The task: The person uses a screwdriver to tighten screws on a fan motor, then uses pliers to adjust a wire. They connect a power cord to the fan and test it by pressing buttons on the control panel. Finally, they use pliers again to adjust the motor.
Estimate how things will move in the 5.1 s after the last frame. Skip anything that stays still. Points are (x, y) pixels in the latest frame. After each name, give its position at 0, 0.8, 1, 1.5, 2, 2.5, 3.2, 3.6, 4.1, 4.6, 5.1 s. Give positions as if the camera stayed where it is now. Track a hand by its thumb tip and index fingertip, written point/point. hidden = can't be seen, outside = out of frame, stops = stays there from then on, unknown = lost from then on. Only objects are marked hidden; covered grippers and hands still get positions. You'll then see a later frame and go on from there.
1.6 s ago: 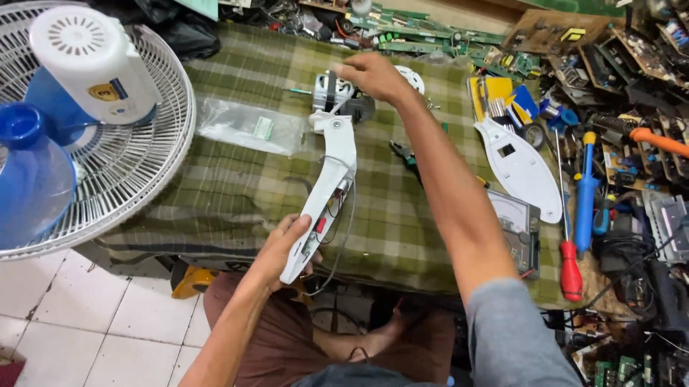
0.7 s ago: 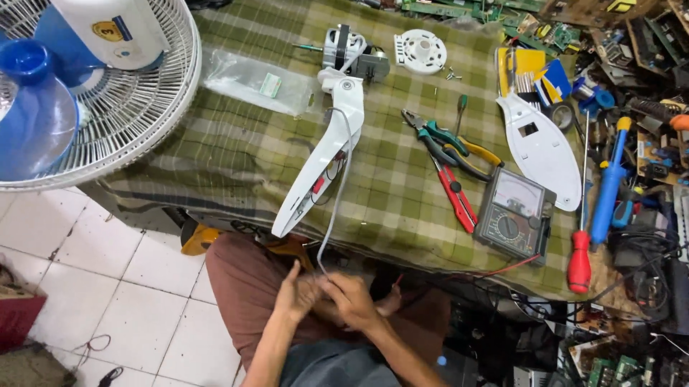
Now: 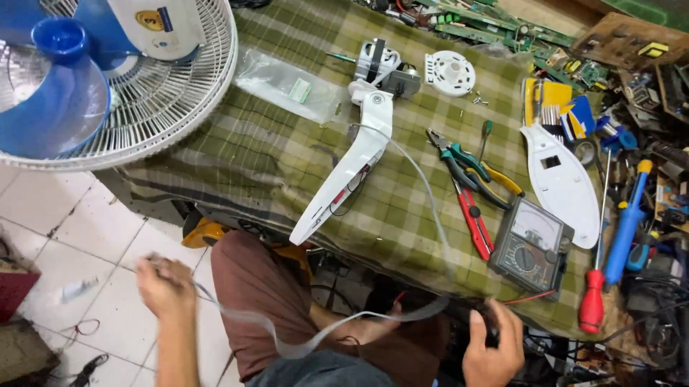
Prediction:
white fan stand with exposed motor: (366, 145) (366, 145) (366, 145) (366, 145) (366, 145) (366, 145) (370, 145) (388, 153) (407, 148) (418, 125) (409, 125)
grey power cord with plug: (323, 333) (343, 306) (345, 317) (339, 305) (338, 310) (355, 292) (387, 300) stops
left hand: (153, 260)/(158, 257) (306, 253)/(310, 254) (316, 272)/(333, 291) (312, 242)/(363, 246) (318, 261)/(365, 258) (321, 292)/(349, 271) (382, 97)/(378, 110) (406, 108)/(398, 114) (444, 100)/(431, 84) (476, 66)/(453, 39) (462, 52)/(435, 29)
right hand: (473, 313)/(477, 304) (363, 332)/(351, 326) (353, 330)/(348, 330) (358, 280)/(350, 286) (364, 266)/(363, 277) (367, 254)/(361, 258) (394, 272)/(416, 246) (379, 277)/(381, 264) (407, 258)/(431, 245) (400, 203)/(409, 197) (390, 194)/(398, 182)

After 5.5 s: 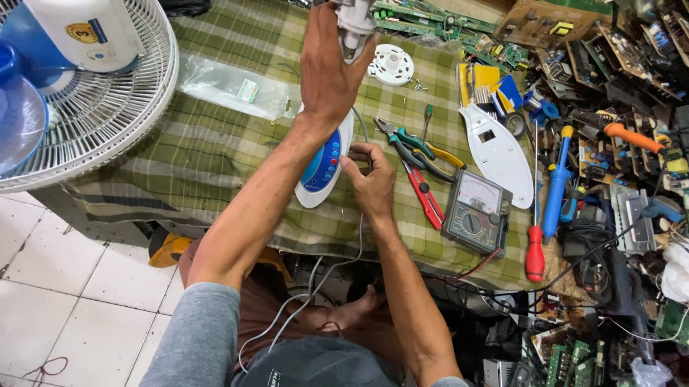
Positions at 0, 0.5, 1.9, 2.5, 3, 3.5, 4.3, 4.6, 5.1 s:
white fan stand with exposed motor: (338, 102) (333, 103) (328, 101) (334, 83) stops
left hand: (377, 31)/(343, 2) (365, 31)/(327, 1) (364, 33)/(327, 4) (368, 33)/(328, 2) (360, 34)/outside (356, 32)/(319, 0) (362, 34)/(322, 2) stops

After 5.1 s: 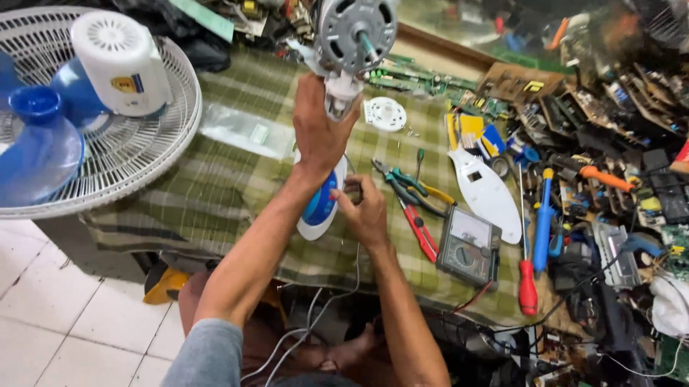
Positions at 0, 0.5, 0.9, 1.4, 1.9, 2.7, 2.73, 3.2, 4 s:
left hand: (360, 95)/(330, 72) (361, 95)/(333, 73) (361, 93)/(330, 72) (362, 95)/(334, 74) (362, 96)/(333, 75) (359, 95)/(331, 72) (359, 95)/(331, 72) (363, 96)/(336, 81) (353, 98)/(319, 62)

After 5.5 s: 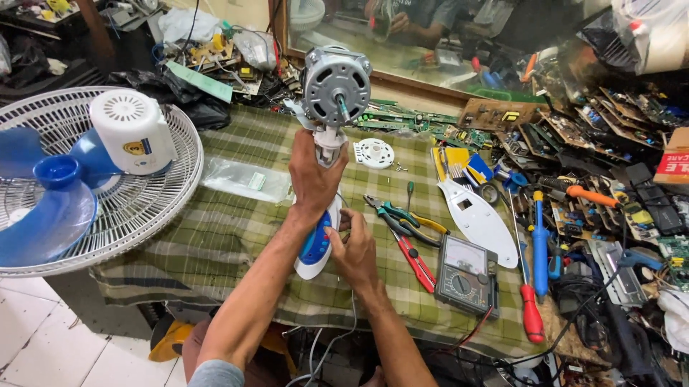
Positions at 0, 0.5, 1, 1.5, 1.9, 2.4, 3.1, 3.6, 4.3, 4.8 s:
grey power cord with plug: (343, 334) (343, 334) (343, 334) (343, 334) (343, 334) (343, 334) (343, 334) (343, 334) (343, 334) (316, 352)
right hand: (326, 229)/(340, 211) (327, 229)/(342, 210) (328, 230)/(341, 209) (328, 235)/(339, 211) (323, 236)/(340, 209) (324, 236)/(339, 210) (323, 235)/(338, 210) (323, 235)/(337, 210) (368, 268)/(370, 258) (313, 344)/(307, 357)

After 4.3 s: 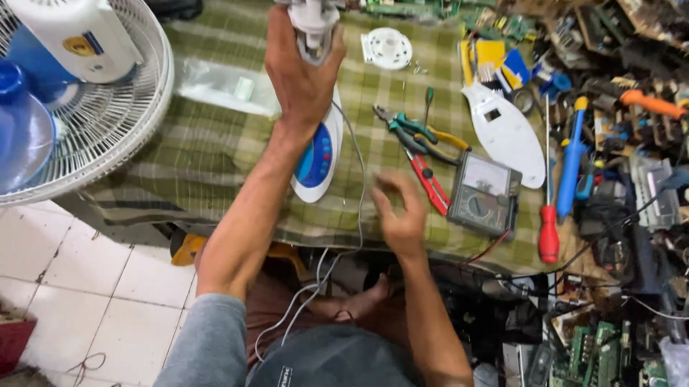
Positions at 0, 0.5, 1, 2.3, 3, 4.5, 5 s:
white fan stand with exposed motor: (317, 91) (321, 96) (314, 73) (292, 148) (261, 155) (274, 199) (274, 211)
grey power cord with plug: (342, 254) (322, 269) (314, 264) (275, 155) stops
left hand: (341, 28)/(307, 6) (349, 31)/outside (332, 60)/(330, 27) (323, 137)/(321, 139) (350, 158)/(356, 99) (391, 203)/(372, 124) (388, 232)/(385, 179)
right hand: (376, 191)/(379, 179) (318, 262)/(313, 273) (344, 274)/(334, 264) (367, 142)/(372, 142) (368, 148)/(371, 155) (397, 219)/(431, 173) (403, 202)/(437, 160)

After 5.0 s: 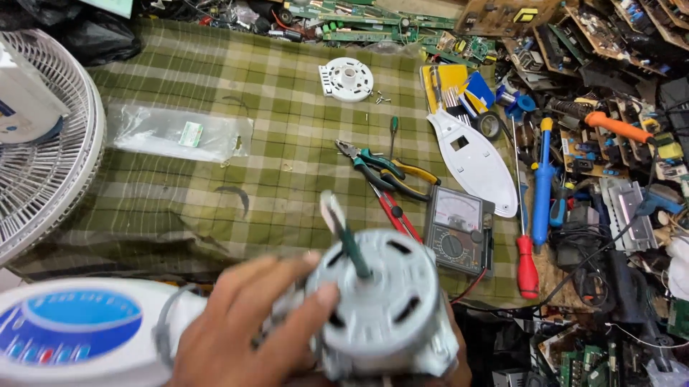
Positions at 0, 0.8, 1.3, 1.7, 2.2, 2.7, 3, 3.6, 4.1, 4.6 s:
white fan stand with exposed motor: (199, 328) (239, 221) (232, 221) (231, 221) (237, 218) (230, 225) (241, 226) (246, 221) stops
long red-handled screwdriver: (523, 226) (523, 226) (523, 226) (523, 226) (523, 226) (529, 228) (541, 233) (499, 272) (404, 304) (395, 312)
left hand: (337, 351)/(327, 289) (328, 173)/(303, 156) (338, 221)/(336, 179) (333, 214)/(333, 183) (337, 203)/(333, 187) (335, 181)/(345, 176) (336, 185)/(349, 177) (306, 129)/(300, 134) (301, 126)/(298, 128) (345, 129)/(333, 131)
right hand: (362, 282)/(401, 218) (325, 214)/(349, 181) (330, 217)/(344, 182) (430, 193)/(429, 176) (394, 227)/(397, 210) (518, 278)/(544, 267) (561, 292)/(568, 274) (501, 366)/(485, 330) outside/(430, 356) outside/(424, 364)

